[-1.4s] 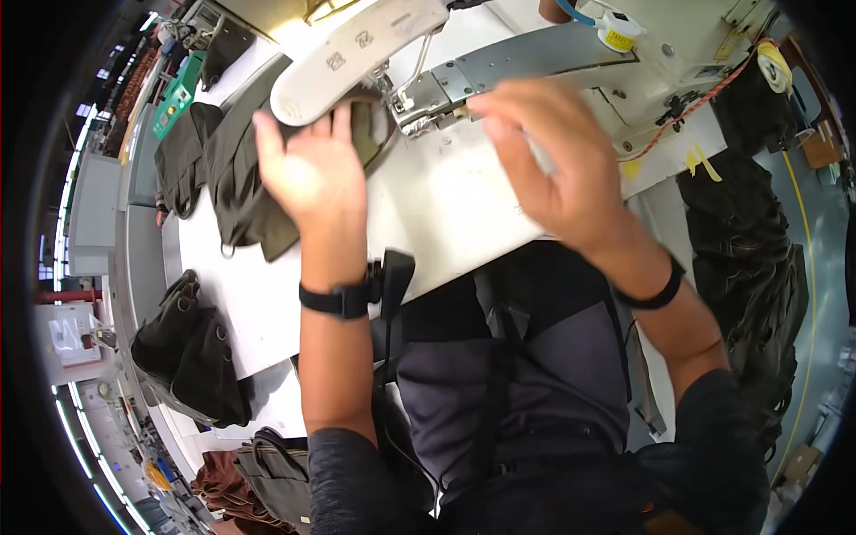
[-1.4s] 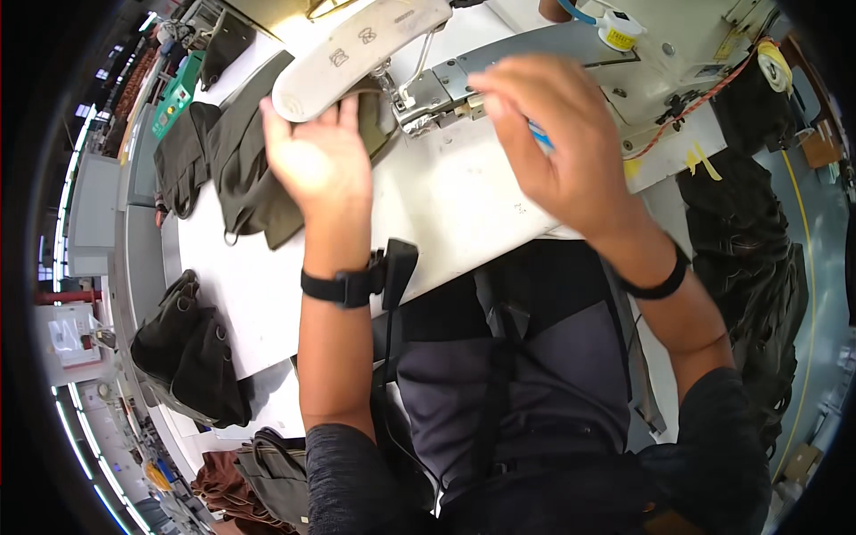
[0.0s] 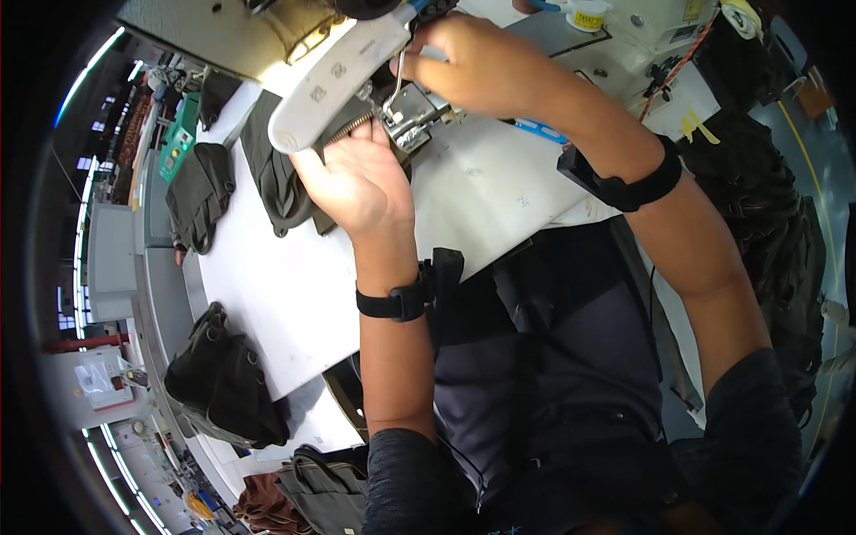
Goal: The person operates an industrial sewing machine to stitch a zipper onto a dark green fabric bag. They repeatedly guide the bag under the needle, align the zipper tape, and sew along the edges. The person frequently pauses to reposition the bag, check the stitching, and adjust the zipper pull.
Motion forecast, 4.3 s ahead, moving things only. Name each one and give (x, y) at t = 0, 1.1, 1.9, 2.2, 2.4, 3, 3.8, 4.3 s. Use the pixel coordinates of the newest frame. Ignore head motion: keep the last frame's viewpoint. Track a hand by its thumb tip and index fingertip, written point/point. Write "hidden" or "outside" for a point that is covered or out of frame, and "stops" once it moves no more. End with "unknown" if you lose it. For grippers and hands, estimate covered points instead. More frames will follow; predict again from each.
dark green zippered fabric bag: (294, 167) (293, 173) (292, 178) (304, 144) (302, 142) (297, 150) (306, 150) (312, 147)
left hand: (275, 135)/(314, 80) (281, 161)/(314, 118) (322, 119)/(349, 87) (357, 103)/(376, 96) (360, 104)/(383, 97) (361, 115)/(398, 119) (384, 127)/(420, 159) (389, 127)/(417, 148)
right hand: (403, 75)/(402, 69) (400, 106)/(407, 94) (360, 97)/(368, 92) (385, 74)/(404, 70) (387, 71)/(407, 67) (389, 72)/(404, 64) (398, 78)/(415, 59) (405, 78)/(423, 63)

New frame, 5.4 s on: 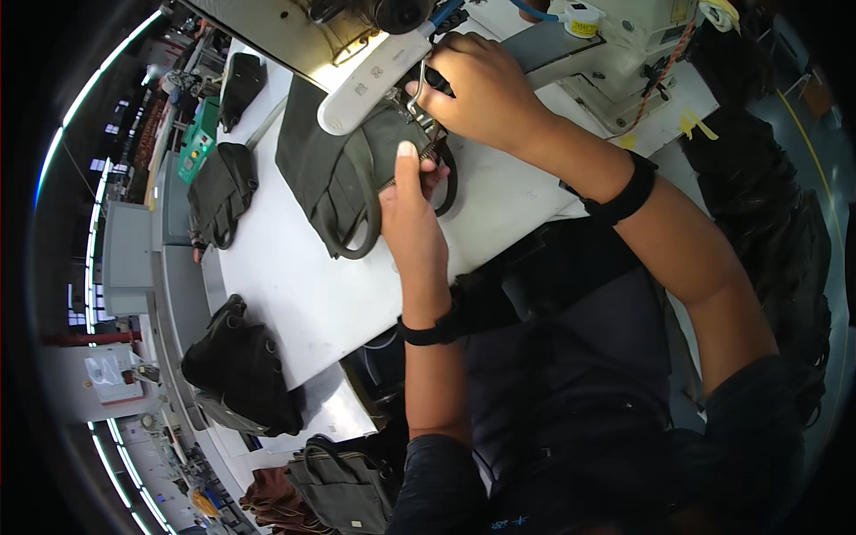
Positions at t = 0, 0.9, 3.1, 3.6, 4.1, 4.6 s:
dark green zippered fabric bag: (342, 163) (327, 155) (323, 159) (321, 156) (330, 159) (328, 155)
left hand: (399, 149)/(431, 165) (401, 141)/(399, 153) (402, 167)/(415, 133) (403, 170)/(415, 131) (404, 157)/(411, 133) (409, 153)/(414, 134)

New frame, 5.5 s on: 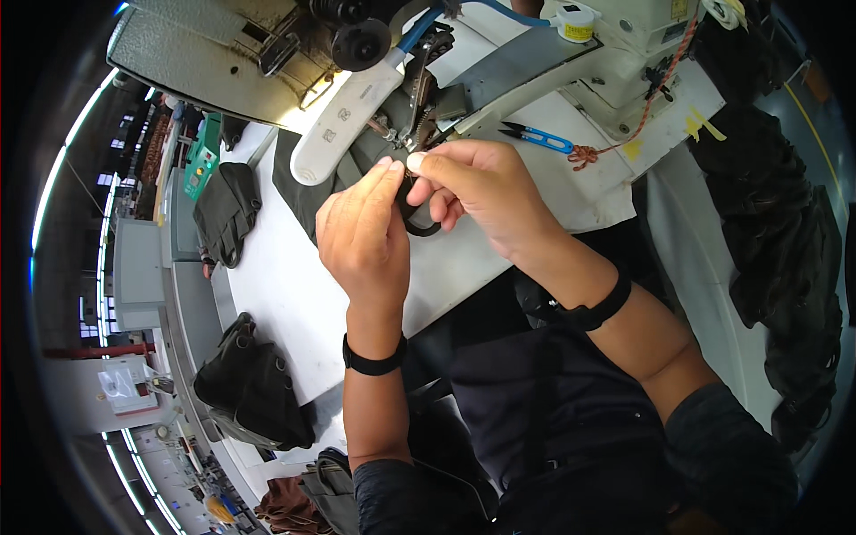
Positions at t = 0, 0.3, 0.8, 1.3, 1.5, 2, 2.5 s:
dark green zippered fabric bag: (328, 181) (317, 195) (322, 193) (322, 194) (321, 193) (312, 189) (311, 185)
left hand: (384, 192)/(397, 167) (389, 188)/(398, 166) (402, 178)/(400, 159) (400, 177)/(403, 163) (399, 175)/(402, 163) stops
right hand: (419, 161)/(410, 175) (418, 156)/(417, 168) (422, 144)/(420, 159) (417, 139)/(418, 161) (418, 140)/(426, 160) (421, 136)/(431, 156) (412, 128)/(420, 134)

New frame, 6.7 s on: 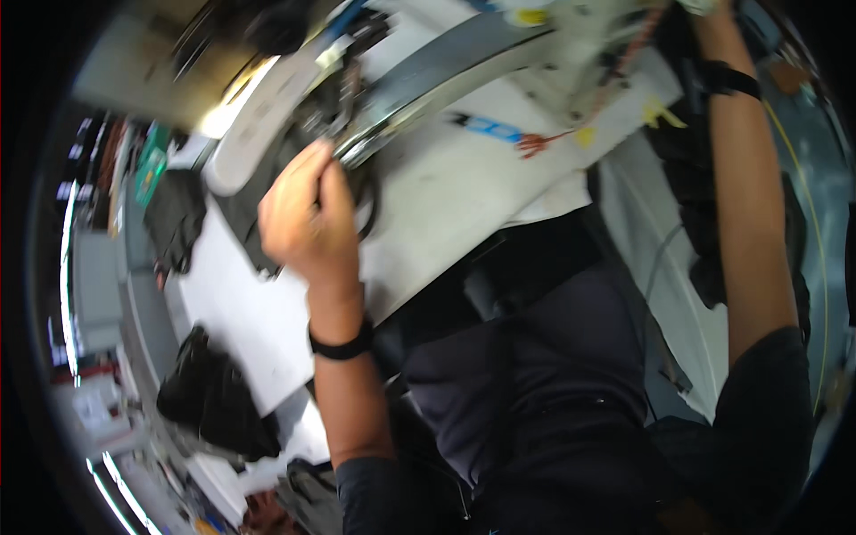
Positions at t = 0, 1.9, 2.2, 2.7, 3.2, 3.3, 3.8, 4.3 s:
dark green zippered fabric bag: (274, 201) (295, 233) (351, 289) (370, 287) (374, 302) (368, 299) stops
left hand: (323, 162)/(323, 150) (304, 143)/(300, 131) (320, 165)/(317, 157) (336, 164)/(335, 159) (323, 161)/(324, 156) (328, 167)/(326, 160) (338, 159)/(339, 154) (336, 153)/(339, 138)

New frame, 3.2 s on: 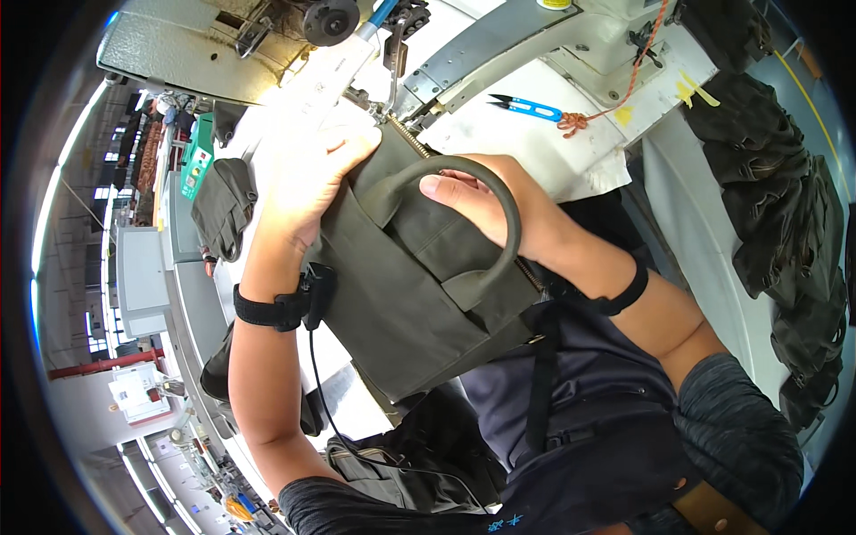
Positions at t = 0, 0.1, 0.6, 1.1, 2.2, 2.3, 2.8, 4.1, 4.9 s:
dark green zippered fabric bag: (421, 267) (416, 265) (419, 260) (416, 259) (403, 261) (409, 256) (393, 264) (412, 245) (401, 244)
left hand: (372, 139)/(373, 135) (377, 144)/(374, 140) (386, 137)/(387, 133) (384, 131)/(386, 119) (334, 145)/(320, 117) (338, 158)/(317, 135) (467, 278)/(477, 281) (481, 281)/(489, 274) (481, 278)/(484, 278)
right hand: (428, 182)/(426, 194) (427, 185)/(433, 197) (435, 175)/(462, 199) (464, 205)/(463, 217) (499, 231)/(519, 245) (501, 231)/(524, 246) (483, 231)/(495, 264) (487, 251)/(496, 277) (483, 259)/(504, 283)

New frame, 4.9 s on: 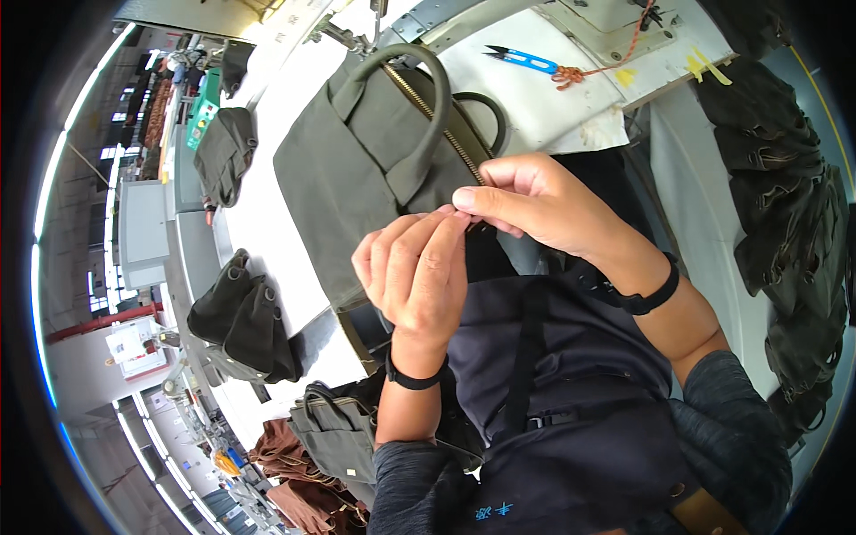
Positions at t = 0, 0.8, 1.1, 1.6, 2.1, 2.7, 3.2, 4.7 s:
dark green zippered fabric bag: (374, 174) (380, 167) (377, 171) (397, 169) (372, 153) (367, 145) (357, 132) (319, 110)
left hand: (457, 217)/(457, 214) (454, 224)/(456, 226) (451, 230)/(447, 224) (402, 195)/(384, 154) (477, 241)/(393, 152) (471, 223)/(390, 146) (457, 190)/(375, 120) (406, 108)/(378, 78)
right hand: (458, 194)/(480, 223) (450, 198)/(499, 216) (446, 203)/(487, 230) (454, 196)/(484, 224) (453, 201)/(478, 234) (450, 193)/(481, 222) (431, 160)/(470, 187) (395, 58)/(403, 91)

